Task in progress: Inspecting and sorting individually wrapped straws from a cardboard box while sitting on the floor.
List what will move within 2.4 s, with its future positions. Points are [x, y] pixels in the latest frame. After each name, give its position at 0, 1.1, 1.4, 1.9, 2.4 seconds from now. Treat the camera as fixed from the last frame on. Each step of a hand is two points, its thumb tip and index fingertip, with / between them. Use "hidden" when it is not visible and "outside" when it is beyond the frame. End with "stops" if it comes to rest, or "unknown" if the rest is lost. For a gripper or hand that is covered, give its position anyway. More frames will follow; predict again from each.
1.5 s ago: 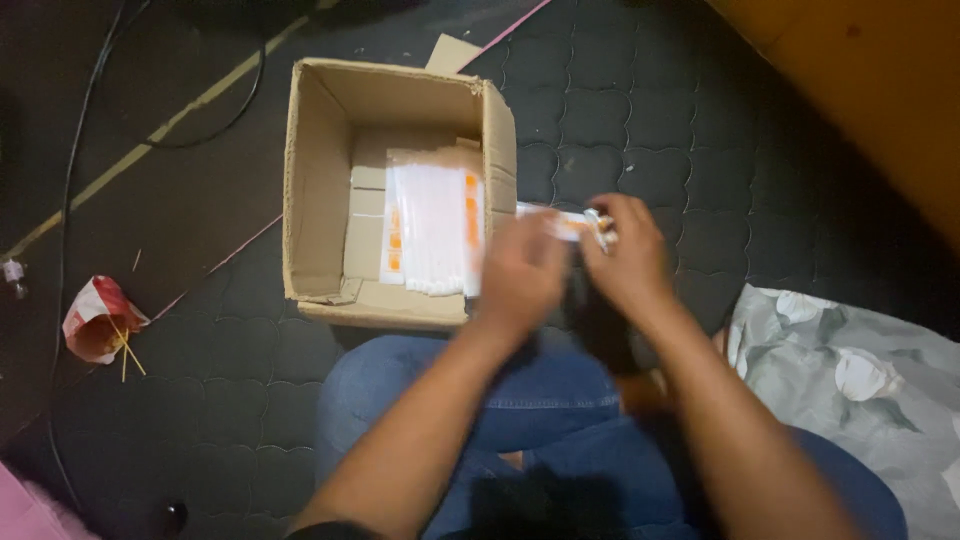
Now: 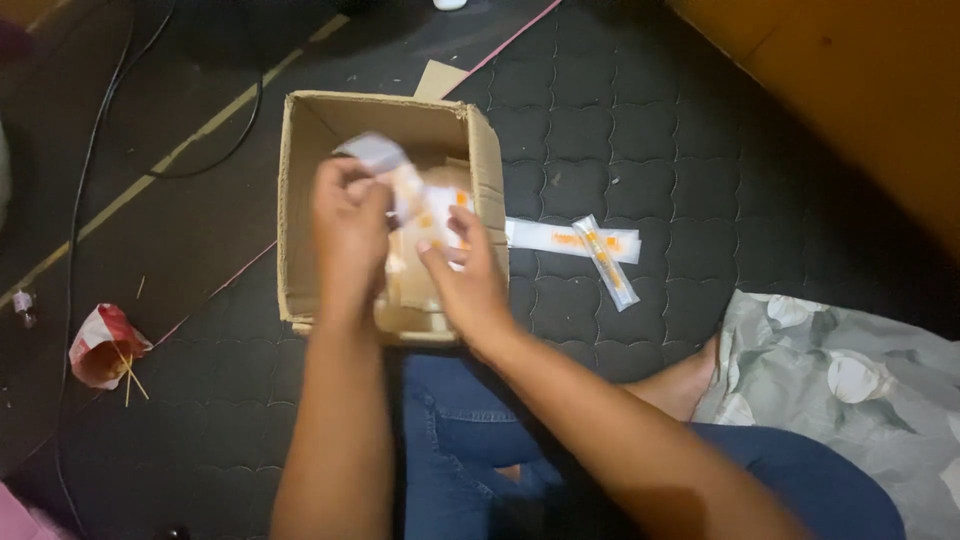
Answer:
clear flat straw wrapper with orange print: [402, 187] [613, 235] [609, 220] [594, 209] [593, 207]
left hand: [383, 190]/[372, 167] [575, 246]/[572, 246] [554, 232]/[552, 231] [540, 218]/[536, 215] [529, 215]/[531, 213]
right hand: [425, 245]/[454, 210] [590, 245]/[592, 247] [627, 232]/[628, 231] [684, 214]/[680, 207] [682, 215]/[678, 208]

